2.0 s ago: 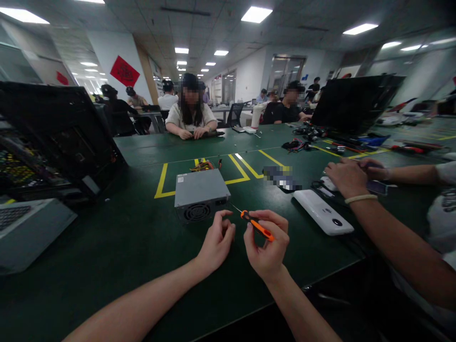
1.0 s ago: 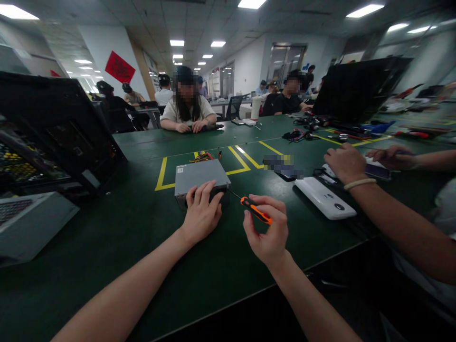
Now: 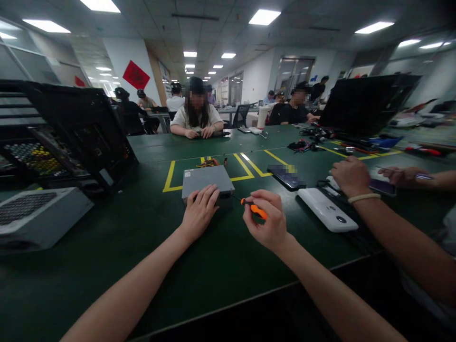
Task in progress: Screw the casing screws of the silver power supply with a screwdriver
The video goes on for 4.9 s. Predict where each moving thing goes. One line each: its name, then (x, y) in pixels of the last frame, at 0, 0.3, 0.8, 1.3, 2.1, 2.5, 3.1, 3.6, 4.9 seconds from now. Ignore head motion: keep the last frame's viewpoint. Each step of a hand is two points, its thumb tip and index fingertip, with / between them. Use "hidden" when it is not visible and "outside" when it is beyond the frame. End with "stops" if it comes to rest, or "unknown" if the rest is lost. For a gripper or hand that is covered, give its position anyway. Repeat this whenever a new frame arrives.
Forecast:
orange and black screwdriver: (250, 205) (244, 211) (220, 213) (214, 231) (215, 231) (217, 228) (208, 231) (205, 233) (201, 238)
left hand: (216, 206)/(220, 191) (206, 210)/(210, 196) (192, 210)/(194, 195) (197, 212)/(198, 207) (205, 220)/(206, 203) (207, 221)/(208, 200) (204, 224)/(204, 218) (204, 226)/(204, 219) (179, 200)/(180, 191)
right hand: (247, 208)/(249, 203) (239, 208)/(244, 207) (216, 218)/(219, 213) (209, 249)/(210, 239) (212, 245)/(210, 241) (219, 240)/(213, 239) (213, 242)/(203, 243) (206, 246)/(200, 247) (196, 256)/(195, 245)

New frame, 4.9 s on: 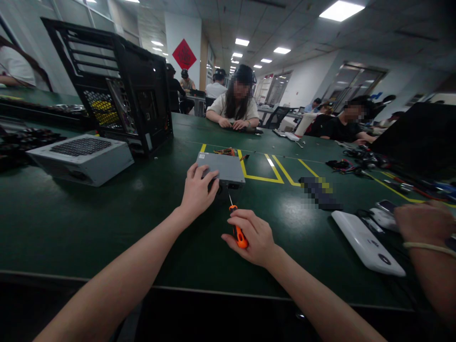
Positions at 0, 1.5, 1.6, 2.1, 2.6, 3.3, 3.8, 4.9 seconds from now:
orange and black screwdriver: (236, 222) (232, 223) (235, 222) (247, 213) (242, 217) (243, 211) (246, 207) (246, 207)
left hand: (216, 180)/(218, 173) (222, 188)/(220, 174) stops
right hand: (227, 237)/(230, 227) (235, 230)/(236, 223) (239, 229)/(237, 227) (249, 222)/(246, 224) (240, 225)/(241, 221) (241, 223)/(238, 222) (246, 221)/(241, 218) (245, 219)/(243, 214)

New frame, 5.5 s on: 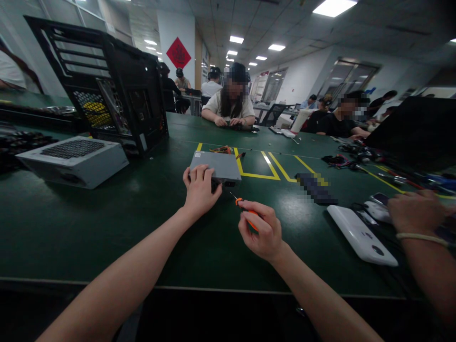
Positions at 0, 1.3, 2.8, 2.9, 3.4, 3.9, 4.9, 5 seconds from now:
orange and black screwdriver: (244, 209) (249, 205) (254, 201) (256, 201) (254, 203) (254, 208) (239, 206) (240, 208)
left hand: (219, 185)/(215, 172) (219, 185)/(215, 171) (229, 194)/(231, 194) (231, 198)/(232, 197) (226, 191)/(229, 182) (234, 188)/(225, 173) (228, 188)/(225, 174) (228, 188)/(225, 174)
right hand: (244, 217)/(241, 213) (244, 216)/(246, 215) (251, 211)/(253, 207) (255, 210)/(255, 204) (253, 210)/(255, 205) (253, 212)/(255, 208) (240, 216)/(234, 215) (239, 218)/(233, 217)

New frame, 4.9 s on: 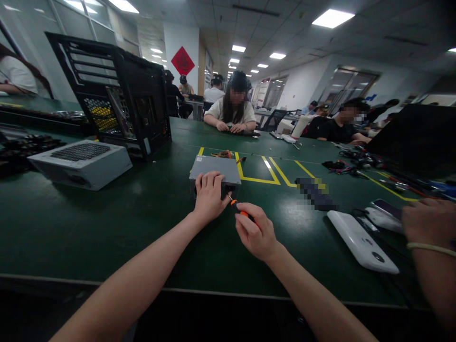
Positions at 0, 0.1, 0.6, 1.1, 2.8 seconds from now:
orange and black screwdriver: (238, 209) (239, 212) (238, 212) (237, 210) (244, 192)
right hand: (239, 220)/(233, 218) (238, 221)/(232, 220) (234, 223)/(229, 223) (236, 223)/(231, 222) (235, 167)/(230, 171)

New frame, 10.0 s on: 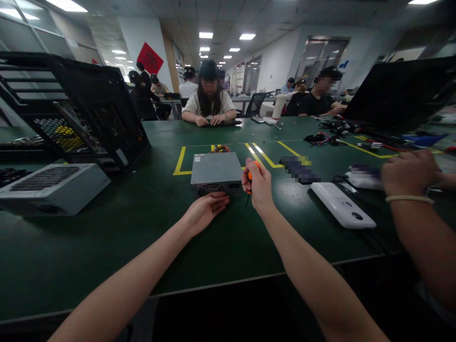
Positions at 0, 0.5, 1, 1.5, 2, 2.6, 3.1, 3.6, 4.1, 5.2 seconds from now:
orange and black screwdriver: (249, 182) (256, 181) (259, 179) (257, 181) (263, 182) (273, 180) (266, 183) (263, 185) (251, 241) (249, 225)
left hand: (219, 201)/(226, 194) (215, 193)/(222, 190) (217, 209)/(218, 206) (218, 209)/(220, 210) (225, 205)/(226, 205) (227, 205)/(228, 208) (227, 207)/(228, 209) (225, 207)/(225, 209) (219, 211)/(222, 212) (221, 206)/(224, 201)
right hand: (250, 160)/(247, 173) (269, 156)/(254, 174) (274, 156)/(258, 176) (271, 156)/(255, 177) (297, 151)/(274, 176) (317, 149)/(283, 177) (311, 150)/(278, 179) (286, 162)/(262, 190) (264, 254)/(255, 242) (254, 230)/(252, 222)

